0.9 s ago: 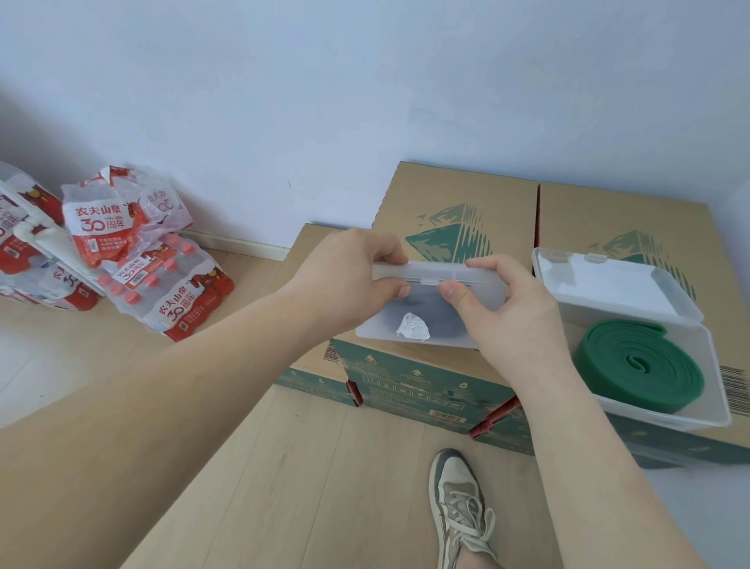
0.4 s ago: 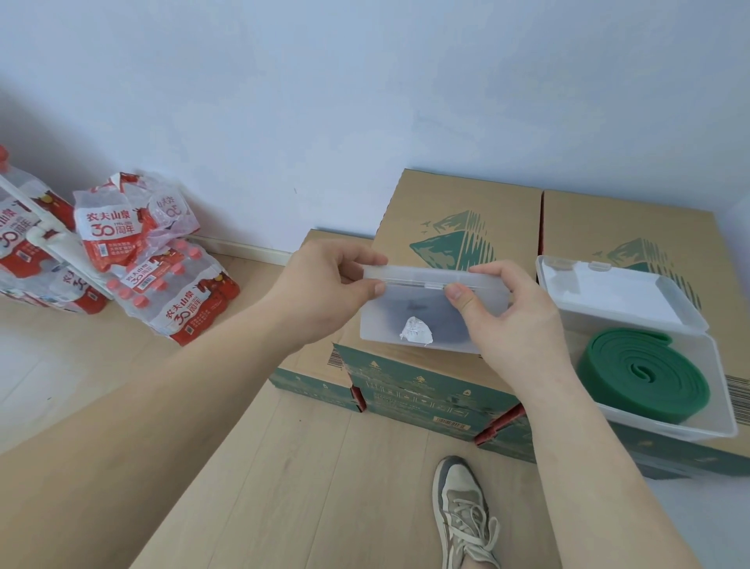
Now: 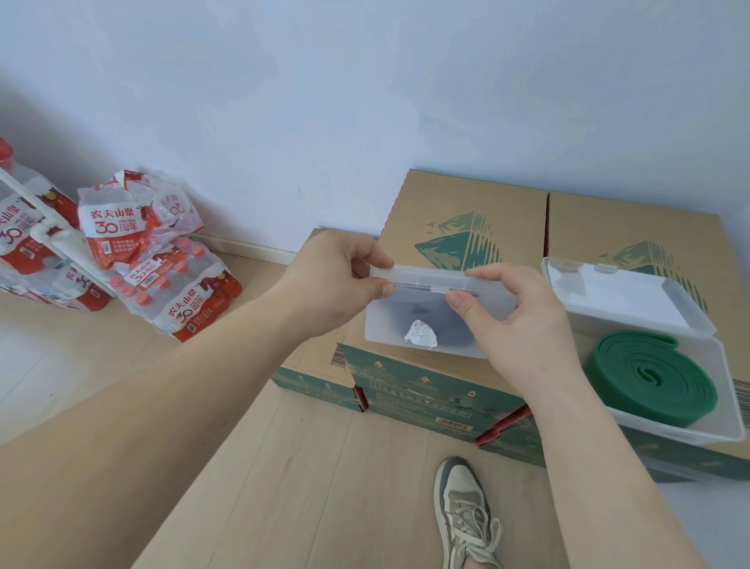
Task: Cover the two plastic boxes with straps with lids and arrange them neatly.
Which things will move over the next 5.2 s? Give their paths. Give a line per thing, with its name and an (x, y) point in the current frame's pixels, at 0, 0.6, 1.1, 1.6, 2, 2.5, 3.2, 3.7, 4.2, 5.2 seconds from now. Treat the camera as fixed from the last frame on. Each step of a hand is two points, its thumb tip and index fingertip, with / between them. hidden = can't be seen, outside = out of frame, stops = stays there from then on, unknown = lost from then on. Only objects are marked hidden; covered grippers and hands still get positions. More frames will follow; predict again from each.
translucent plastic box with black strap: (436, 311) (434, 310) (442, 313) (451, 310) (445, 312) (430, 296) (426, 286) stops
translucent plastic box with green strap: (648, 365) (648, 365) (648, 365) (648, 365) (648, 365) (648, 365) (645, 364) (650, 364) (675, 368) (633, 362)
left hand: (388, 285)/(389, 269) (387, 283)/(382, 272) (422, 293)/(434, 269) (443, 293)/(444, 267) (446, 297)/(445, 271) (431, 322)/(417, 324) (623, 414)/(596, 313) (611, 418)/(566, 294) (625, 411)/(559, 277) (580, 414)/(594, 371)
right hand: (456, 288)/(469, 273) (456, 286)/(470, 274) (467, 291)/(475, 273) (501, 300)/(500, 272) (495, 300)/(496, 282) (469, 309)/(470, 301) (682, 331)/(709, 323) (696, 339)/(731, 314) (728, 370)/(718, 313) (620, 407)/(648, 344)

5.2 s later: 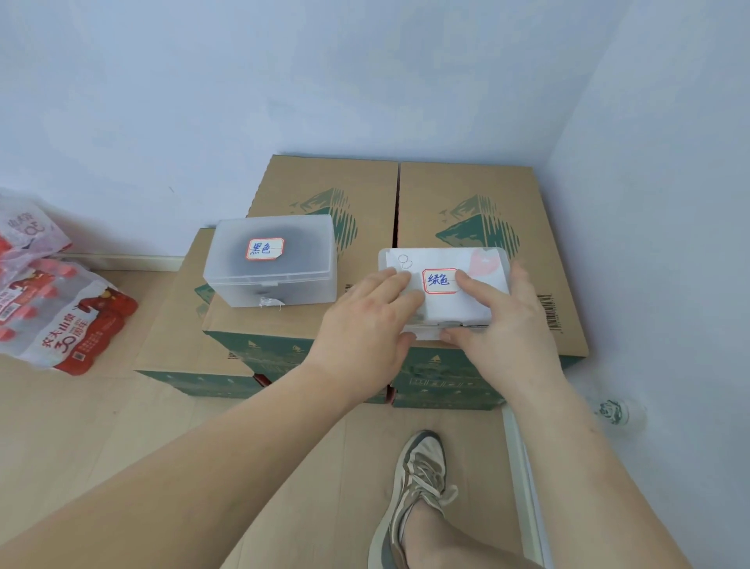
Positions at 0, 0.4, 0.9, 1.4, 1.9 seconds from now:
translucent plastic box with green strap: (445, 292) (443, 283) (442, 278) (440, 278) (416, 260)
left hand: (407, 343)/(414, 305) (426, 315)/(432, 279) (420, 313)/(422, 288) (406, 313)/(416, 302) (324, 282)/(312, 277)
right hand: (442, 331)/(456, 275) (442, 325)/(454, 276) (446, 317)/(453, 277) (446, 315)/(456, 272) (377, 287)/(390, 255)

